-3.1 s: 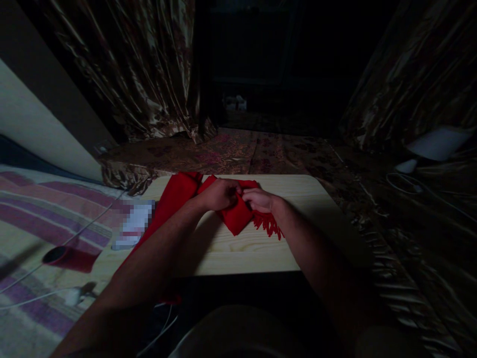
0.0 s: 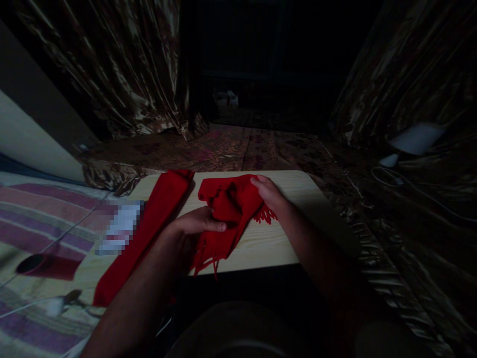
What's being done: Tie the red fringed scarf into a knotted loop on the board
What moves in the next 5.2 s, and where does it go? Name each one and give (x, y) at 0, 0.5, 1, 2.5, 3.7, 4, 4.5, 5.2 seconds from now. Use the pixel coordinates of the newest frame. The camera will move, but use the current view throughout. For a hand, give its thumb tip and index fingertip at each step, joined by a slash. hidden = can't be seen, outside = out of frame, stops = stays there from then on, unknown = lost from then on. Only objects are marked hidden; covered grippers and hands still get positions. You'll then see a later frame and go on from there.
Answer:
red fringed scarf: (230, 211) (234, 197) (213, 193) (238, 211) (238, 211) (238, 208) (240, 210) (242, 204)
left hand: (229, 226)/(233, 219) (242, 226)/(241, 207) unknown
right hand: (247, 178)/(246, 182) (248, 177)/(246, 180) (247, 181)/(247, 184) (244, 184)/(243, 190) (243, 183)/(243, 174) (249, 171)/(248, 166) (238, 199)/(244, 192) (247, 199)/(255, 193)

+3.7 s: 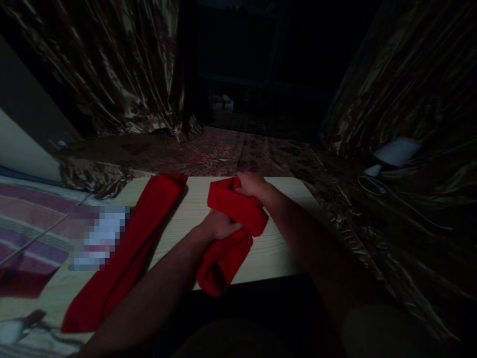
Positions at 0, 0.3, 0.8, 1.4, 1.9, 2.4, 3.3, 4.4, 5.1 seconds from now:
red fringed scarf: (233, 219) (234, 216) (236, 218) (237, 211) (240, 209) (234, 209) (230, 230) (242, 220) (243, 219)
left hand: (244, 224)/(244, 213) (240, 219)/(241, 208) (242, 217)/(242, 211) (235, 213)/(233, 208) (229, 205)/(232, 211) (229, 212)/(227, 215) (236, 214)/(230, 215) (234, 200)/(228, 207) (233, 207)/(230, 211)
right hand: (238, 189)/(239, 180) (245, 178)/(244, 172) (234, 206)/(239, 199) (243, 206)/(251, 200) (217, 242)/(208, 237) (240, 212)/(238, 212) (218, 249)/(184, 276) (254, 215)/(246, 205) (251, 201)/(262, 196)

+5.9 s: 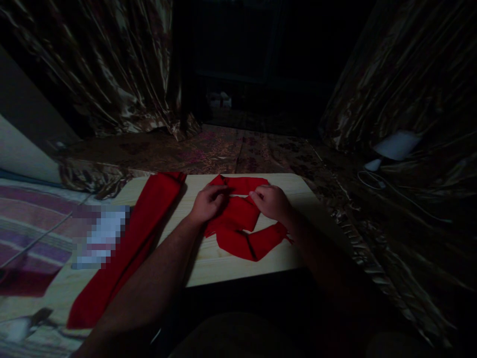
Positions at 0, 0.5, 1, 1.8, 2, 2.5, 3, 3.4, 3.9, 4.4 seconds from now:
red fringed scarf: (241, 215) (243, 214) (243, 214) (239, 207) (238, 204) (242, 207) (247, 208) stops
left hand: (224, 195)/(228, 188) (234, 212)/(238, 202) (242, 229)/(246, 205) (238, 200)/(237, 203) (238, 199)/(238, 204) (241, 219)/(246, 212) (237, 235)/(254, 222) (249, 234)/(255, 222) (246, 221)/(251, 213) (246, 222)/(252, 214)
right hand: (251, 193)/(256, 201) (267, 208)/(270, 213) (247, 226)/(248, 224) (252, 230)/(247, 225) (259, 220)/(255, 217) (273, 207)/(263, 204) (285, 183)/(279, 177) (294, 187)/(292, 181) (293, 190)/(291, 190) (275, 192)/(279, 192)

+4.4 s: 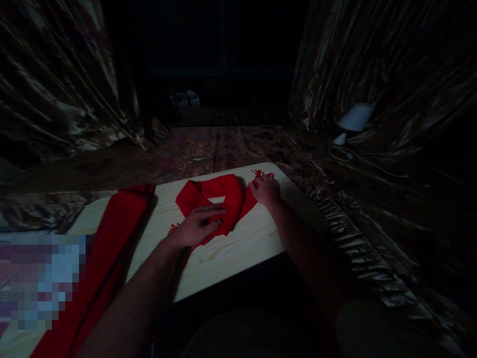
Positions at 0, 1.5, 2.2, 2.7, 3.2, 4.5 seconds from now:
red fringed scarf: (224, 206) (225, 206) (225, 206) (223, 206) (218, 211) (213, 203)
right hand: (251, 184)/(255, 183) (246, 187)/(246, 183) (265, 176)/(263, 175) (232, 176)/(237, 173) (226, 191)/(226, 181) (205, 215)/(208, 209)

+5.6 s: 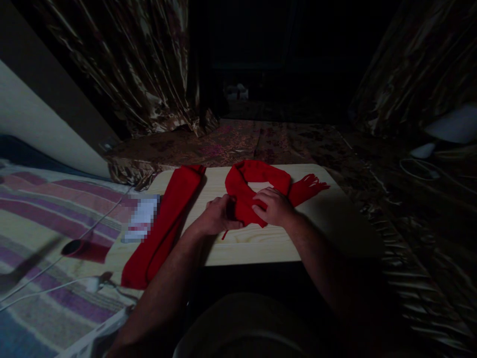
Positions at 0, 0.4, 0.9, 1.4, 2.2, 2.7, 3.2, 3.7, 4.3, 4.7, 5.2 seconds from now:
left hand: (243, 229)/(235, 205) (240, 221)/(237, 211) (232, 221)/(238, 215) (241, 219)/(241, 211) (230, 210)/(229, 212) (246, 224)/(250, 206) (243, 224)/(249, 206) (242, 222)/(247, 206) (235, 214)/(241, 211) stops
right hand: (255, 205)/(253, 201) (254, 205)/(252, 199) (248, 214)/(241, 204) (247, 214)/(242, 205) (315, 181)/(313, 176) (292, 184)/(290, 184) (290, 190)/(286, 188) (290, 189)/(287, 186) (298, 179)/(295, 180) (291, 177)/(289, 186) (276, 185)/(280, 187)

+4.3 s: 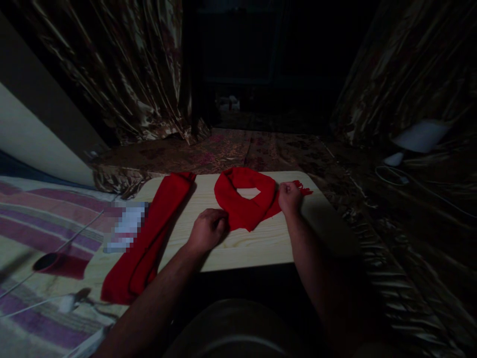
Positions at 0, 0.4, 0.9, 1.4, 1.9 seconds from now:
left hand: (223, 219)/(229, 216) (223, 219)/(228, 218) (224, 220)/(228, 217) (228, 220)/(229, 216) (238, 234)/(237, 206)
right hand: (283, 185)/(280, 186) (277, 183)/(275, 192) (263, 191)/(267, 192) unknown

